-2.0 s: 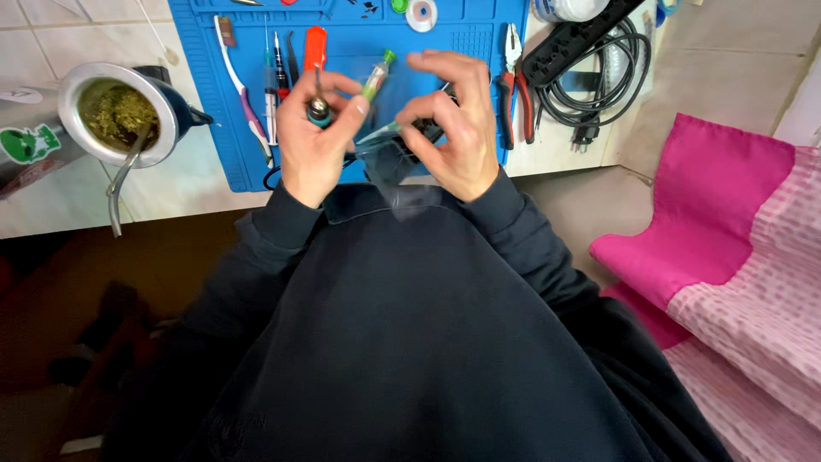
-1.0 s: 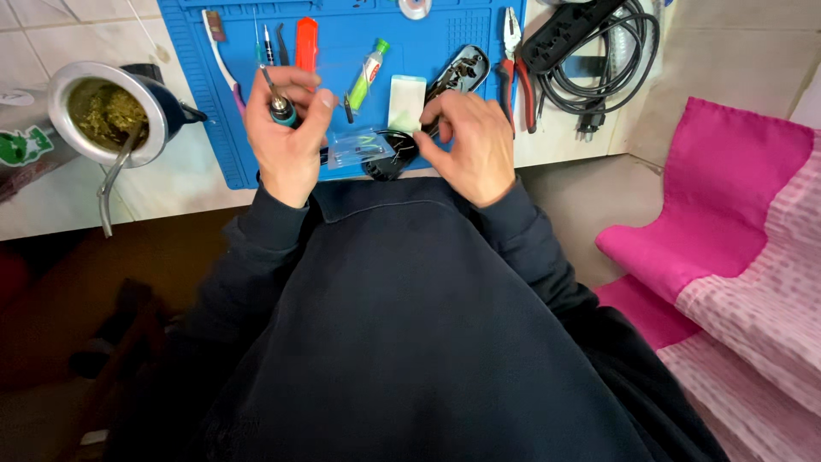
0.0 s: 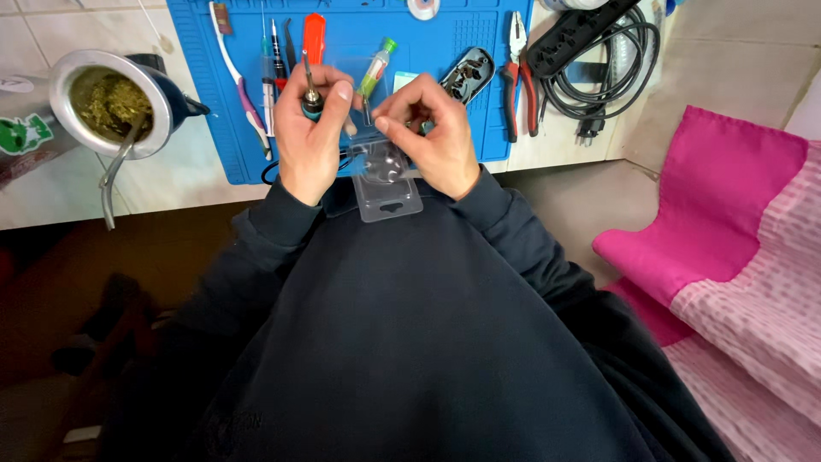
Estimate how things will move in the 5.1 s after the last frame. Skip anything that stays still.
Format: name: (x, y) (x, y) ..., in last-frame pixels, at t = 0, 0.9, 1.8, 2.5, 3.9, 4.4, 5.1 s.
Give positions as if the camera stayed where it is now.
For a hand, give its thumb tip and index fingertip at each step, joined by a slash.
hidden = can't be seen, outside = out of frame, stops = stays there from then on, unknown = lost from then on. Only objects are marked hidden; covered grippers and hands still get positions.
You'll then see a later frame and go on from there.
teal-handled soldering iron: (312, 104) (312, 106) (283, 120) (284, 144) (276, 135) (275, 129) (294, 114)
clear plastic blister pack: (378, 160) (382, 166) (350, 122) (348, 165) (330, 161) (331, 156) (361, 151)
metal soldering tip: (367, 114) (366, 117) hidden (349, 47) stops
metal soldering tip: hidden hidden hidden outside outside (254, 3) (358, 126)
left hand: (346, 85)/(347, 84) (355, 93)/(346, 88) (333, 102)/(320, 94) (322, 132)/(313, 129) (312, 126)/(307, 128) (311, 124)/(304, 126) (336, 100)/(321, 90)
right hand: (384, 124)/(393, 113) (373, 130)/(380, 94) (406, 96)/(412, 101) (390, 58)/(384, 32) (246, 2)/outside (264, 17)/(279, 3) (364, 125)/(359, 108)

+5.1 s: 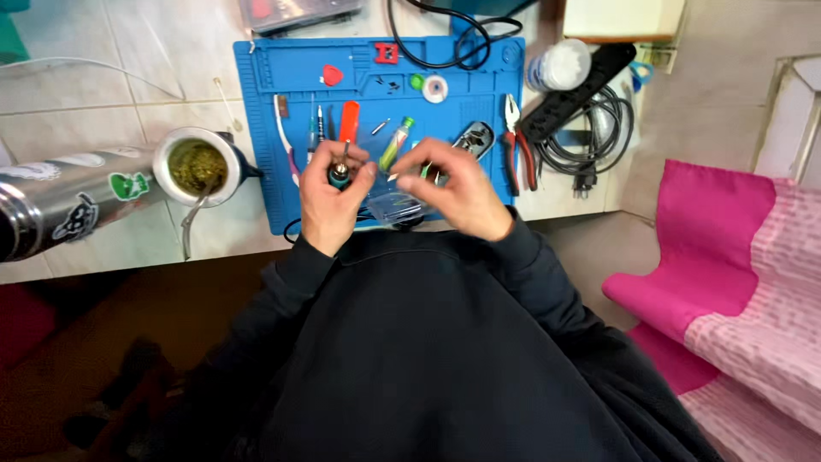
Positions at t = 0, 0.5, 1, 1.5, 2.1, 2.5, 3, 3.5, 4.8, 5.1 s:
teal-handled soldering iron: (339, 173) (359, 172) (349, 182) (342, 177) (334, 180) (334, 180) (334, 178) (338, 176) (352, 168) (345, 164)
clear plastic blister pack: (391, 201) (405, 192) (409, 209) (400, 210) (387, 203) (384, 203) (386, 198) (388, 199) (404, 210) (396, 190)
metal soldering tip: (393, 177) (416, 176) hidden hidden (378, 163) (378, 161) (376, 157) (380, 156) hidden hidden
left hand: (372, 163)/(361, 155) (390, 158)/(379, 154) (384, 157)/(374, 149) (381, 160)/(372, 153) (375, 172)/(362, 154) (375, 170)/(361, 151) (374, 166)/(360, 149) (379, 165)/(365, 146) (386, 159)/(372, 138) (380, 152)/(367, 133)
right hand: (396, 178)/(392, 164) (417, 185)/(422, 170) (403, 180)/(401, 172) (395, 169)/(412, 133) (448, 152)/(456, 136) (423, 188)/(437, 141) (429, 196)/(424, 155) (427, 183)/(426, 142) (417, 168)/(436, 145) (420, 164)/(433, 156)

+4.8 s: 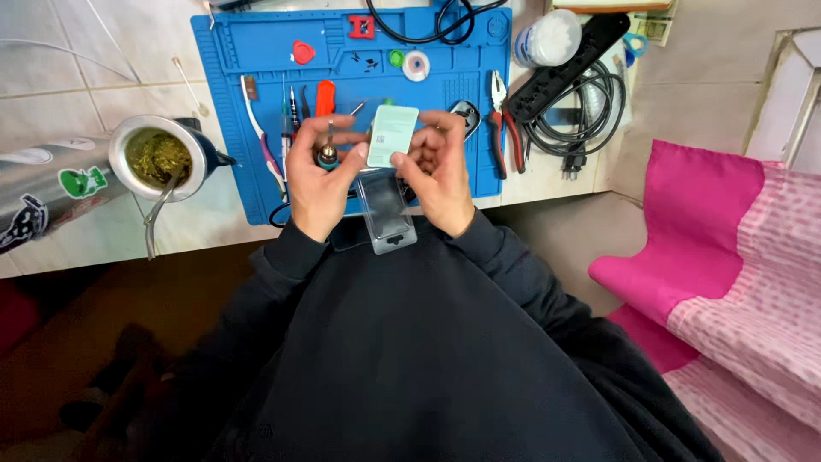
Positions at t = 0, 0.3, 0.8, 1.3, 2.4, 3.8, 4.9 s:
clear plastic blister pack: (384, 199) (373, 179) (369, 203) (366, 195) (383, 180) (379, 159) (395, 155)
green and white paper card: (391, 136) (395, 137) (392, 183) (381, 137) (373, 130) (378, 156) (396, 154)
left hand: (363, 145)/(347, 123) (355, 138)/(340, 118) (356, 138)/(340, 121) (349, 137)/(338, 122) (372, 149)/(350, 123) (358, 146)/(356, 134) (378, 146)/(371, 129)
right hand: (396, 154)/(415, 129) (399, 150)/(413, 141) (396, 161)/(402, 171) (391, 162)/(410, 113) (390, 137)/(398, 144) (390, 156)/(396, 150) (396, 150)/(416, 164)

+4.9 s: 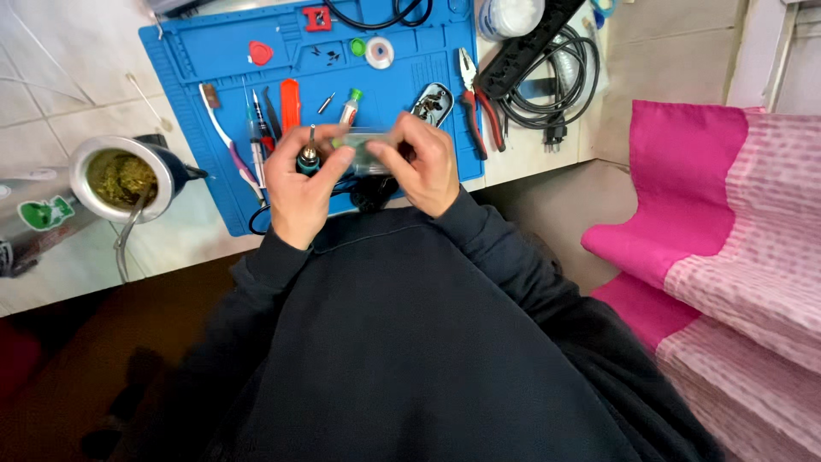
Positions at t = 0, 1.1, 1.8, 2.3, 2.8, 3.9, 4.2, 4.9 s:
teal-handled soldering iron: (308, 159) (305, 133) (357, 130) (397, 107) (371, 86) (403, 106) (433, 147) (350, 163)
clear plastic blister pack: (366, 151) (380, 133) (422, 148) (503, 111) outside outside outside hidden
green and white paper card: (366, 150) (387, 135) (424, 149) (505, 115) (577, 0) outside outside hidden
metal soldering tip: hidden (397, 135) (425, 155) hidden hidden hidden hidden hidden
left hand: (349, 144)/(339, 128) (330, 121)/(337, 100) (391, 125)/(390, 111) (428, 109)/(423, 82) (401, 76)/(385, 59) (421, 101)/(401, 87) (449, 151)/(436, 134) (343, 175)/(337, 157)
right hand: (368, 146)/(391, 157) (412, 148)/(420, 148) (447, 155)/(443, 152) (512, 132)/(513, 135) (576, 29)/(577, 43) (502, 91)/(499, 117) (464, 148)/(458, 137) (362, 147)/(364, 140)

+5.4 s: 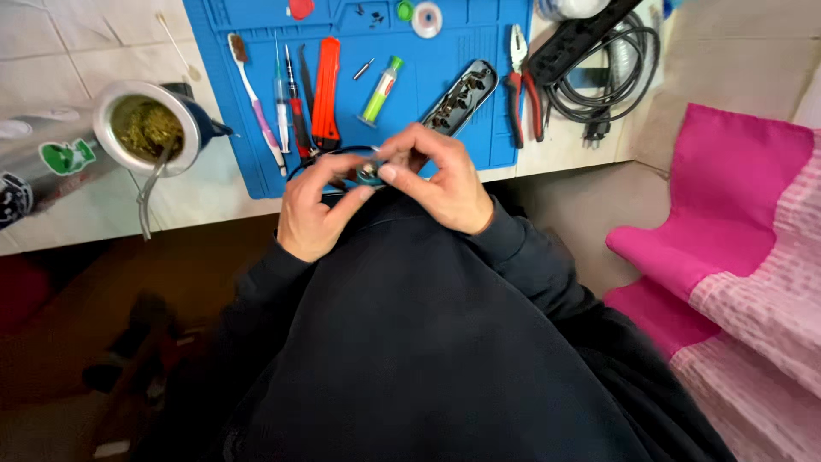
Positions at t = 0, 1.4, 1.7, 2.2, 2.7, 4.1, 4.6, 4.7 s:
teal-handled soldering iron: (366, 173) (317, 121) (346, 137) (362, 146) (364, 149) stops
metal soldering tip: (363, 68) (360, 64) (412, 64) (423, 98) (423, 103) (409, 123) (422, 111) (432, 99)
left hand: (375, 190)/(366, 164) (315, 140)/(318, 116) (348, 158)/(342, 124) (360, 164)/(358, 133) (361, 165)/(360, 135) stops
right hand: (378, 167)/(382, 155) (372, 73)/(378, 66) (421, 83)/(424, 68) (444, 100)/(428, 83) (441, 101)/(430, 85) (417, 121)/(415, 113) (428, 113)/(426, 101) (437, 107)/(434, 90)

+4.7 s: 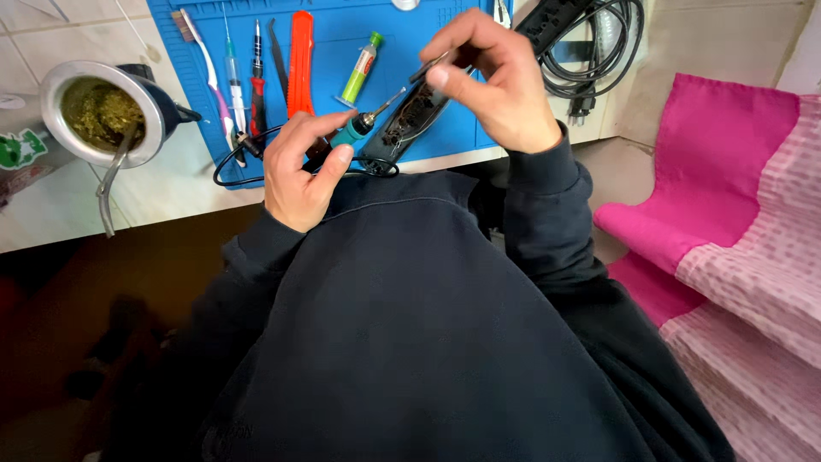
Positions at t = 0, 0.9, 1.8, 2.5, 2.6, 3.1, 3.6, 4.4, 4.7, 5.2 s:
teal-handled soldering iron: (354, 130) (354, 130) (353, 128) (308, 131) (309, 134) (362, 154) (378, 161) (339, 149) (344, 141) (351, 144)
metal soldering tip: (423, 69) (411, 83) (409, 83) (322, 102) (320, 118) (399, 159) (397, 176) hidden hidden hidden
left hand: (348, 149)/(349, 117) (348, 147)/(350, 118) (347, 145)/(348, 116) (306, 147)/(308, 117) (306, 144)/(307, 117) (364, 159)/(355, 141) (376, 165)/(375, 145) (341, 157)/(340, 133) (346, 150)/(340, 125) (347, 149)/(339, 128)
right hand: (429, 78)/(425, 60) (425, 78)/(421, 64) (423, 77)/(428, 62) (441, 101)/(437, 95) (439, 114)/(441, 121) (428, 157)/(430, 155) (418, 165)/(416, 161) (401, 168)/(403, 163) (407, 164)/(409, 162) (410, 154)/(420, 165)

